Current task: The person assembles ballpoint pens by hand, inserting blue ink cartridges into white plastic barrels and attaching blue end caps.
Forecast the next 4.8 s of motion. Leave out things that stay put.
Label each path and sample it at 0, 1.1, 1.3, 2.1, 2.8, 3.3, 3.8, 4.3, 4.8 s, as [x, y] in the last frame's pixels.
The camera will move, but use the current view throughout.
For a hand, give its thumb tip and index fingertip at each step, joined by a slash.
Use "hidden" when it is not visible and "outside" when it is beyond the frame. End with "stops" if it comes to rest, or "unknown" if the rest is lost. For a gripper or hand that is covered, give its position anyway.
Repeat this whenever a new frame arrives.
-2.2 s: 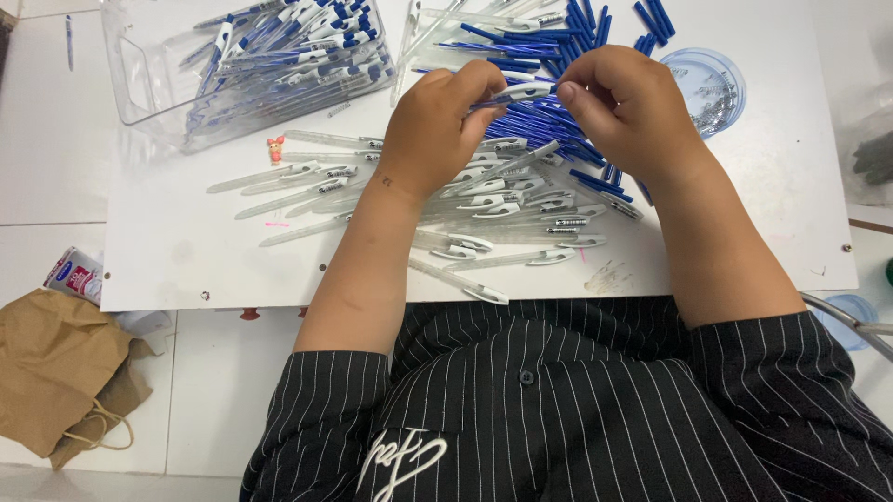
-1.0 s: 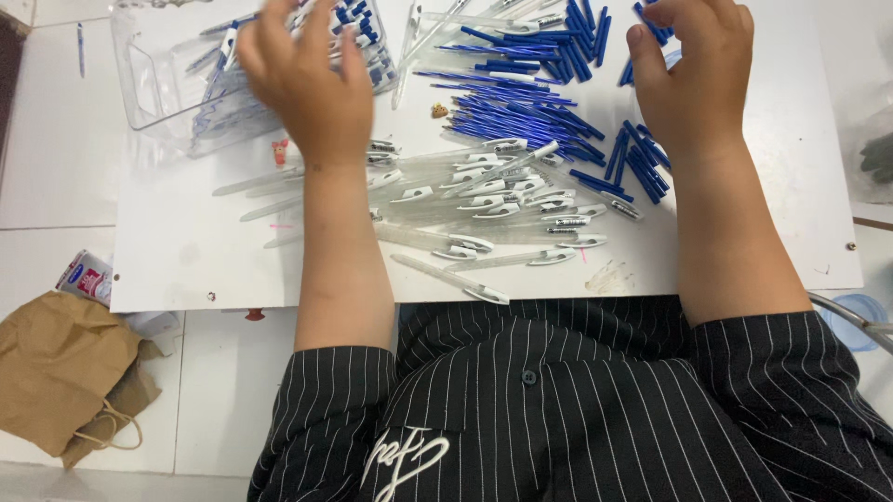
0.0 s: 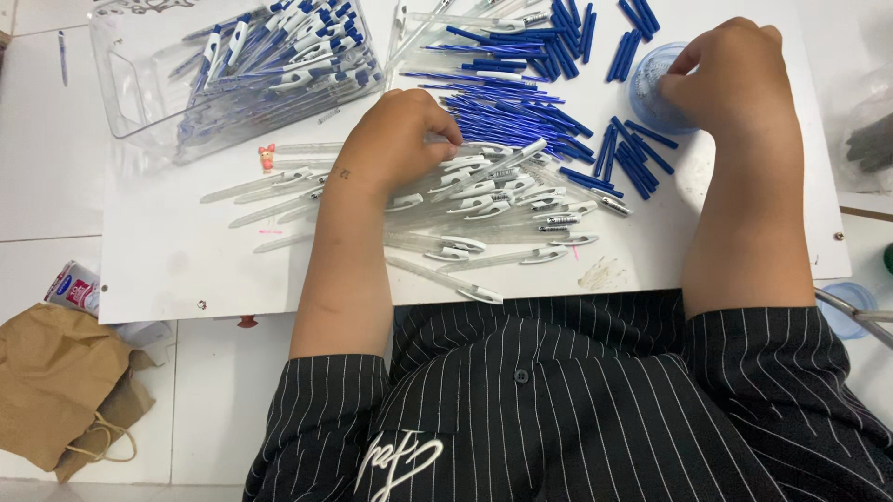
clear pen barrel with white clip: hidden [468, 100] [481, 101] [453, 54] [453, 68] [457, 75] [460, 77] [460, 75] [470, 87]
left hand: [451, 147]/[458, 147] [460, 105]/[477, 86] [468, 109]/[489, 96] [451, 77]/[457, 63] [442, 81]/[450, 74] [445, 86]/[454, 81] [445, 90]/[457, 80] [450, 93]/[454, 82] [457, 98]/[464, 90]
right hand: [672, 80]/[671, 75] [637, 47]/[643, 56] [565, 88]/[571, 89] [556, 90]/[559, 79] [640, 21]/[634, 23] [656, 5]/[652, 17] [650, 14]/[645, 17] [576, 101]/[577, 98] [608, 97]/[597, 98]

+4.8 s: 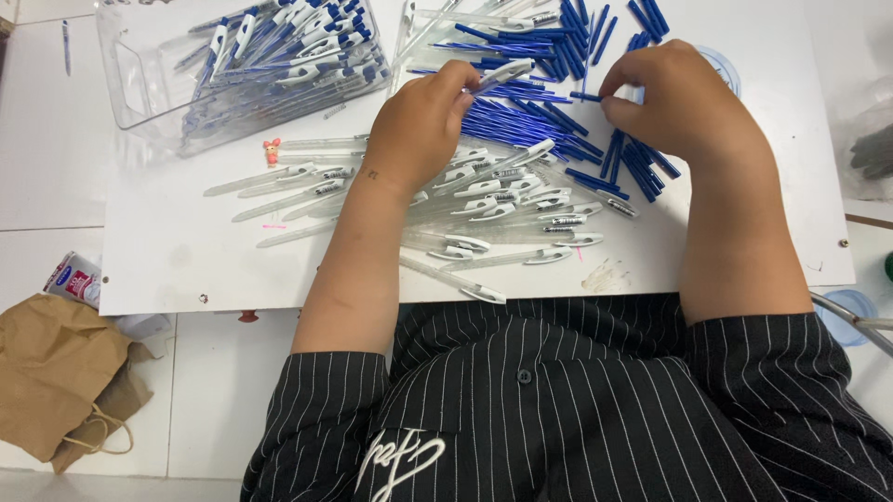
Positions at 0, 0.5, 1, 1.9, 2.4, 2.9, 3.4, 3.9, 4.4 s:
clear pen barrel with white clip: [477, 86] [484, 95] [493, 100] [500, 94] [501, 93] hidden hidden hidden hidden
blue end cap: [590, 98] [573, 75] [560, 88] [565, 79] hidden hidden hidden hidden hidden
clear pen barrel with white clip: hidden hidden hidden hidden hidden hidden hidden [436, 159] [451, 119]
left hand: [464, 97]/[472, 90] [472, 103]/[486, 98] [479, 109]/[493, 102] [490, 102]/[502, 91] [489, 103]/[504, 89] [271, 49]/[270, 1] [458, 134]/[453, 143] [438, 160]/[444, 158] [448, 120]/[454, 123]
right hand: [615, 100]/[605, 100] [607, 78]/[596, 71] [572, 88]/[571, 83] [574, 86]/[570, 82] [570, 81]/[560, 88] [686, 24]/[676, 4] [680, 14]/[682, 36] [584, 87]/[600, 83] [620, 75]/[620, 81]

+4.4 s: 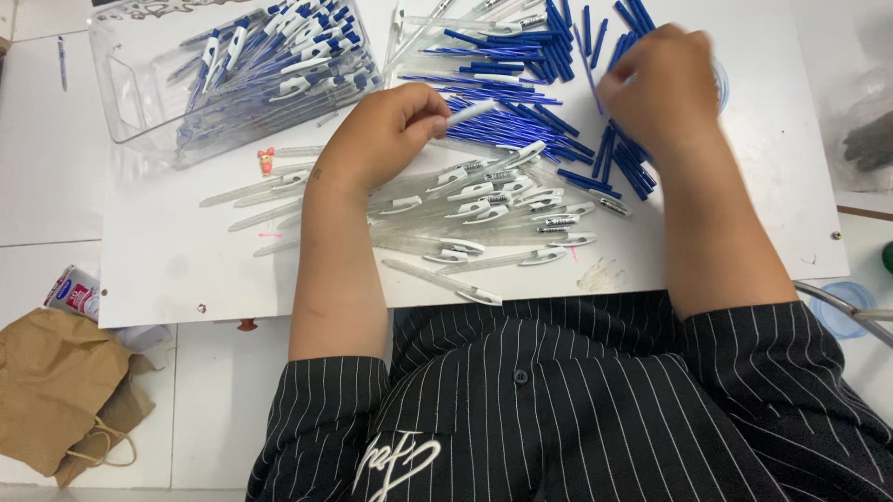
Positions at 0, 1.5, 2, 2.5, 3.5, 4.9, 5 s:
clear pen barrel with white clip: [444, 124] [449, 99] [476, 110] [478, 110] [466, 97] [474, 100] [475, 99]
thin blue ink cartridge: [587, 67] [588, 71] hidden hidden [583, 59] [546, 77] [539, 77]
left hand: [440, 125]/[447, 128] [447, 99]/[451, 103] [469, 111]/[480, 118] [479, 111]/[485, 122] [464, 97]/[470, 98] [471, 96]/[480, 104] [474, 98]/[482, 108]
right hand: [610, 76]/[611, 82] [668, 64]/[661, 72] [540, 107]/[538, 98] [563, 65]/[540, 59] [607, 87]/[616, 98] [578, 63]/[567, 62] [562, 78]/[549, 34]

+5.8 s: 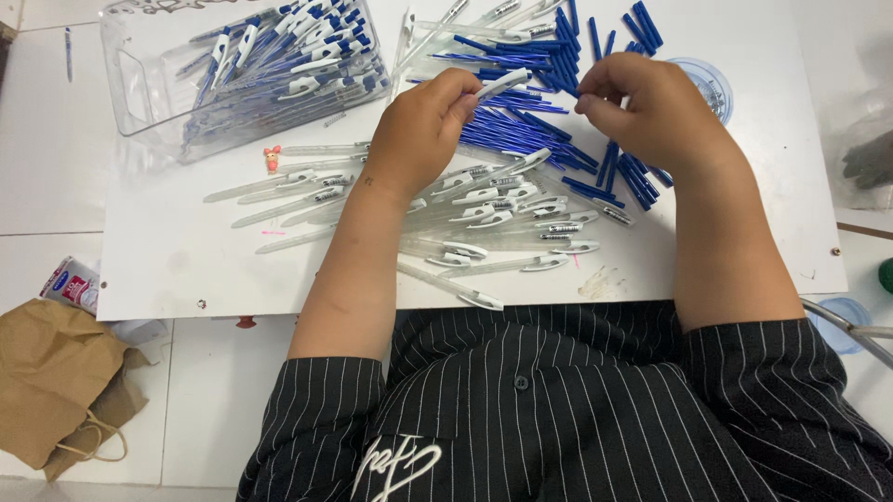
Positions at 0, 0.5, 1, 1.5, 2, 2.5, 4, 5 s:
clear pen barrel with white clip: [476, 95] [478, 98] [482, 106] [489, 115] [497, 116] [504, 119] [301, 24] hidden
blue end cap: [565, 88] [560, 84] [564, 84] [554, 99] [557, 103] [561, 108] hidden hidden
left hand: [474, 99]/[478, 101] [473, 101]/[481, 104] [478, 107]/[486, 114] [487, 112]/[492, 122] [496, 118]/[501, 123] [501, 120]/[504, 124] [293, 41]/[299, 16] [451, 185]/[444, 172]
right hand: [587, 104]/[581, 97] [593, 92]/[586, 83] [590, 88]/[588, 79] [575, 98]/[571, 93] [552, 89]/[553, 119] [560, 71]/[573, 143] [640, 41]/[637, 39] [667, 83]/[675, 82]

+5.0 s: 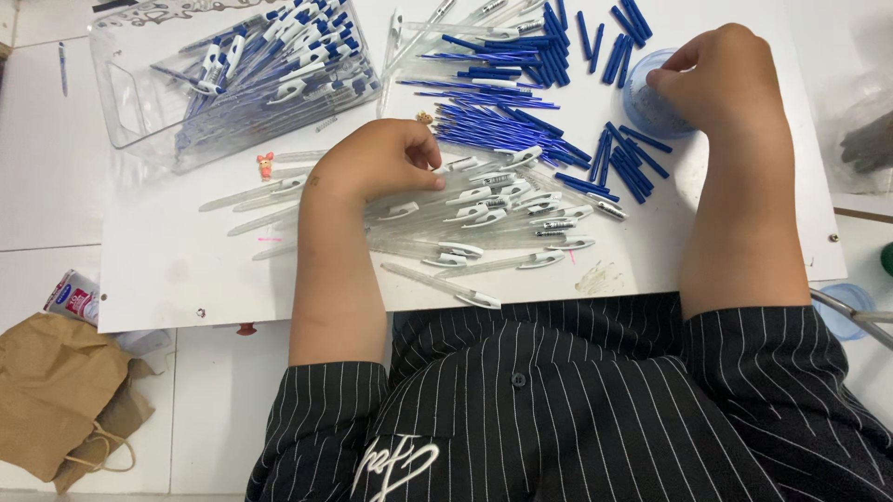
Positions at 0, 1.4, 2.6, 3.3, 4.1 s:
clear pen barrel with white clip: [430, 172] [473, 141] [448, 110] [443, 115] [439, 109]
thin blue ink cartridge: hidden hidden hidden [525, 107] [539, 80]
left hand: [442, 185]/[435, 172] [492, 126]/[518, 132] [474, 98]/[482, 106] [467, 101]/[471, 101] [455, 92]/[468, 95]
right hand: [656, 75]/[665, 73] [521, 119]/[520, 115] [562, 102]/[558, 101] [556, 107]/[555, 105] [606, 68]/[588, 74]

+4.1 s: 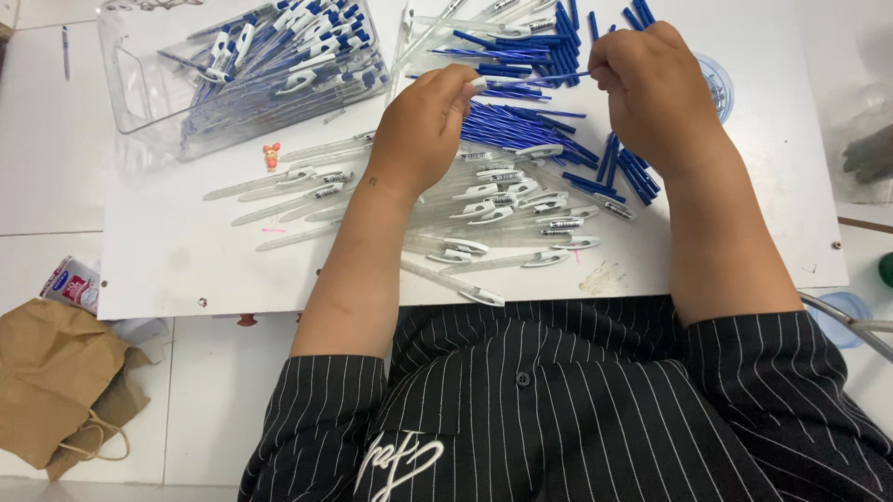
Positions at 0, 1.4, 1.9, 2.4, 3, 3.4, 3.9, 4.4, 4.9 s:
clear pen barrel with white clip: [449, 103] [462, 109] [459, 109] [465, 112] [468, 113] [470, 111] [483, 120] [489, 114] [492, 117]
blue end cap: hidden hidden [590, 78] [539, 91] [541, 93] [543, 93] [541, 102] [545, 96] hidden
left hand: [466, 87]/[479, 90] [485, 94]/[494, 83] [485, 105]/[490, 89] [491, 109]/[496, 102] [494, 109]/[503, 97] [495, 107]/[504, 98] [493, 131]/[515, 91] [502, 123]/[514, 74] [505, 128]/[518, 71]
right hand: [618, 68]/[599, 74] [591, 86]/[573, 73] [607, 86]/[604, 81] [571, 91]/[565, 89] [571, 90]/[566, 92] [573, 90]/[565, 89] [555, 97]/[555, 100] [552, 102]/[547, 91] [552, 98]/[547, 113]

